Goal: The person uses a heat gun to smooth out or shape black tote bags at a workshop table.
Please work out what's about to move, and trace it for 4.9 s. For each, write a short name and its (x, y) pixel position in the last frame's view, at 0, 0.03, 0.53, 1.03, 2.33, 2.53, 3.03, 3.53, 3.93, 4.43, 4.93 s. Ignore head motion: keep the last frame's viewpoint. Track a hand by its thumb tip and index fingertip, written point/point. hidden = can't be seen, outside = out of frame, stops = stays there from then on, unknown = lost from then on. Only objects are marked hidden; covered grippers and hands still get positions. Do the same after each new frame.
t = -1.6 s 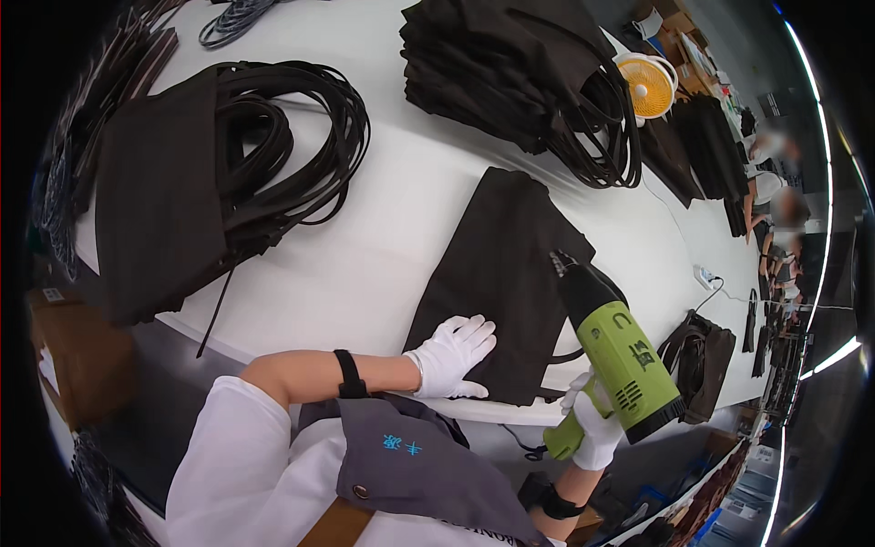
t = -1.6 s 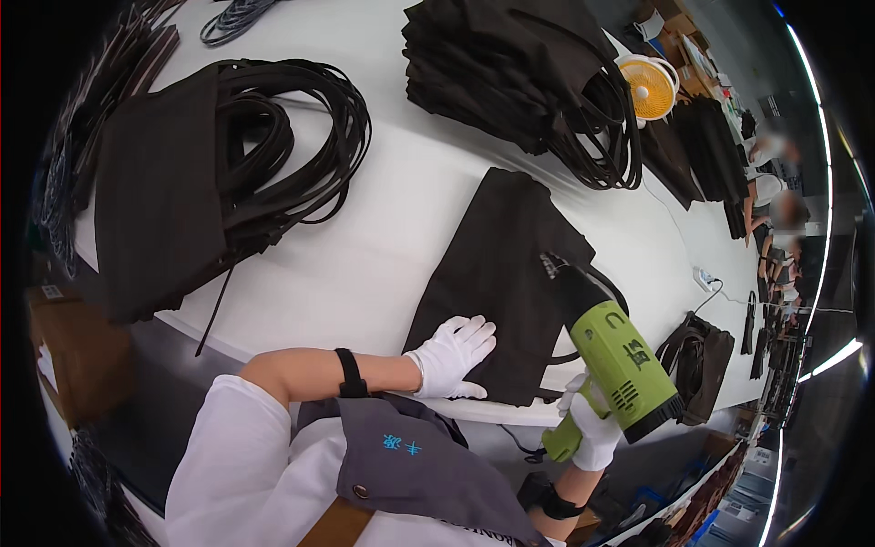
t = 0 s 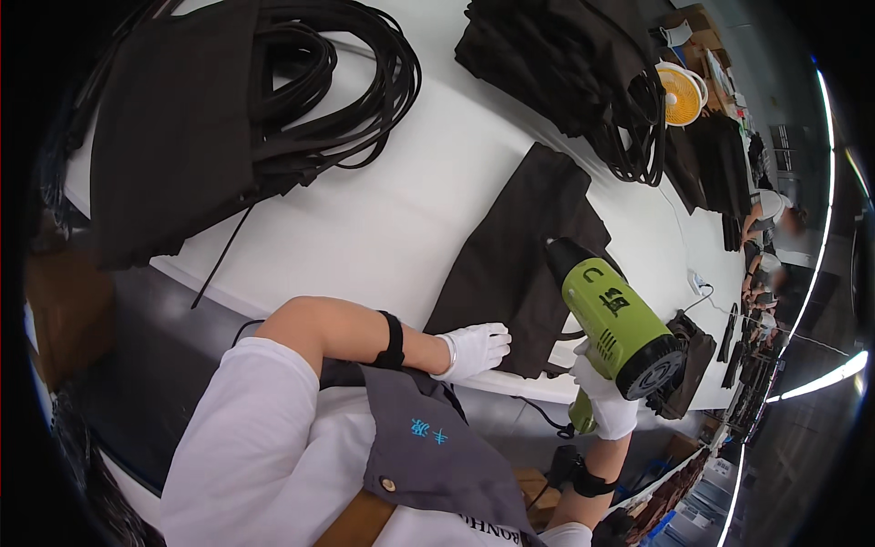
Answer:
green heat gun: (611, 312) (611, 311) (619, 312) (531, 397) (589, 437) (595, 440) (595, 361) (580, 376) (590, 365) (624, 366) (619, 386)
black tote bag: (524, 260) (524, 261) (522, 259) (520, 254) (515, 251) (541, 274) (526, 267) (518, 261) (516, 265) (554, 288) (502, 266)
left hand: (475, 365)/(494, 356) (475, 365)/(494, 356) (470, 377)/(486, 368) (445, 395)/(456, 390) (536, 343)/(535, 321) (528, 297)/(512, 301) (447, 237)/(445, 262) (439, 242)/(433, 263) (442, 242)/(436, 264) (511, 279)/(511, 251) (498, 159)/(509, 121)
right hand: (583, 363)/(591, 341) (582, 363)/(590, 342) (588, 367)/(594, 351) (518, 454)/(529, 417) (559, 456)/(569, 440) (568, 456)/(575, 438) (570, 393)/(572, 377) (564, 412)/(572, 392) (570, 400)/(575, 379) (594, 389)/(600, 371) (593, 411)/(597, 390)

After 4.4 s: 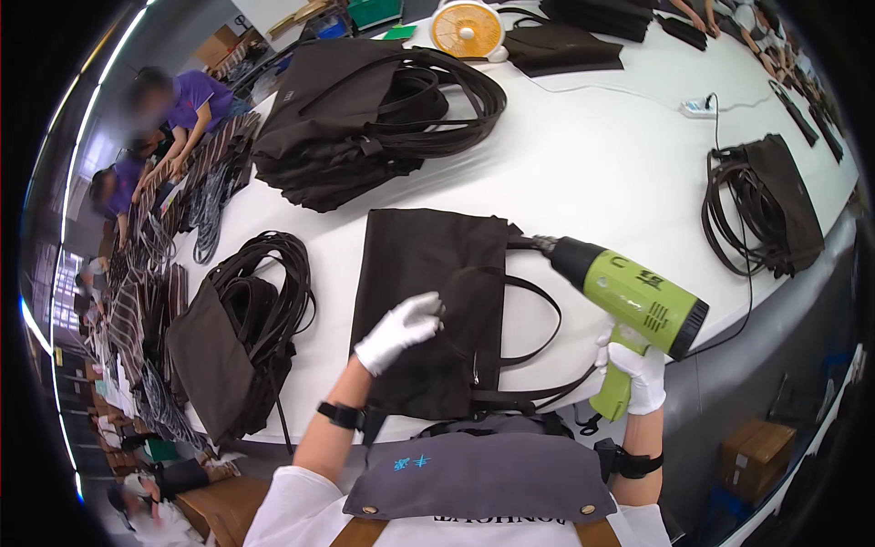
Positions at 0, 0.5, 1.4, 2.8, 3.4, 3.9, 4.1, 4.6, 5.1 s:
green heat gun: (632, 294) (652, 319) (601, 360) (713, 296) (638, 303) (534, 278) (522, 275) (505, 305) (446, 332)
black tote bag: (431, 308) (420, 317) (407, 327) (315, 85) (305, 87) (294, 104) stops
left hand: (432, 321)/(434, 297) (388, 242)/(370, 213) (369, 261)/(364, 264) (272, 145)/(284, 128) (257, 174)/(262, 162) (286, 334)/(258, 318) (282, 376)/(254, 348) (238, 353)/(242, 351) (271, 357)/(262, 341)
right hand: (605, 352)/(608, 324) (629, 376)/(632, 343) (587, 422)/(582, 388) (700, 352)/(697, 340) (628, 353)/(626, 340) (582, 305)/(575, 297) (574, 309)/(566, 301) (559, 345)/(551, 335) (503, 365)/(496, 357)

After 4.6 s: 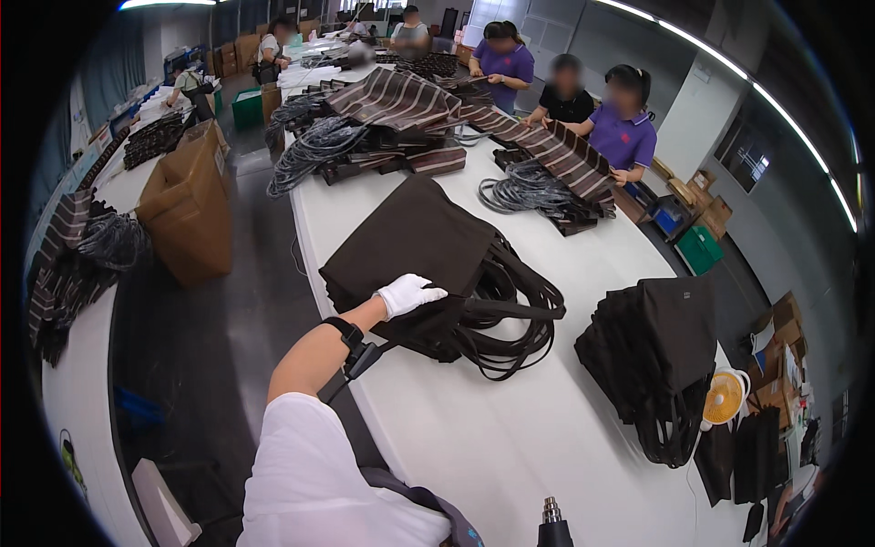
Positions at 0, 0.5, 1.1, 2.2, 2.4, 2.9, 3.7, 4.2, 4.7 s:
green heat gun: (554, 532) (528, 505) (541, 528) hidden hidden hidden hidden hidden hidden
stack of striped tote bags: (77, 260) (77, 260) (77, 260) (77, 260) (77, 260) (77, 260) (74, 242) (76, 229) (76, 234)
left hand: (445, 299)/(439, 295) (447, 338)/(457, 321) (445, 334)/(451, 319) (315, 457)/(318, 451) (259, 420)/(261, 418) (163, 324)/(167, 324) (58, 292)/(69, 307) (55, 280)/(62, 297) (63, 306)/(70, 313)
right hand: outside outside/(520, 545) outside (442, 441)/(451, 434) (326, 398)/(332, 391) (261, 294)/(270, 282) (134, 221)/(137, 217) (106, 208)/(110, 208) (100, 221)/(100, 222)

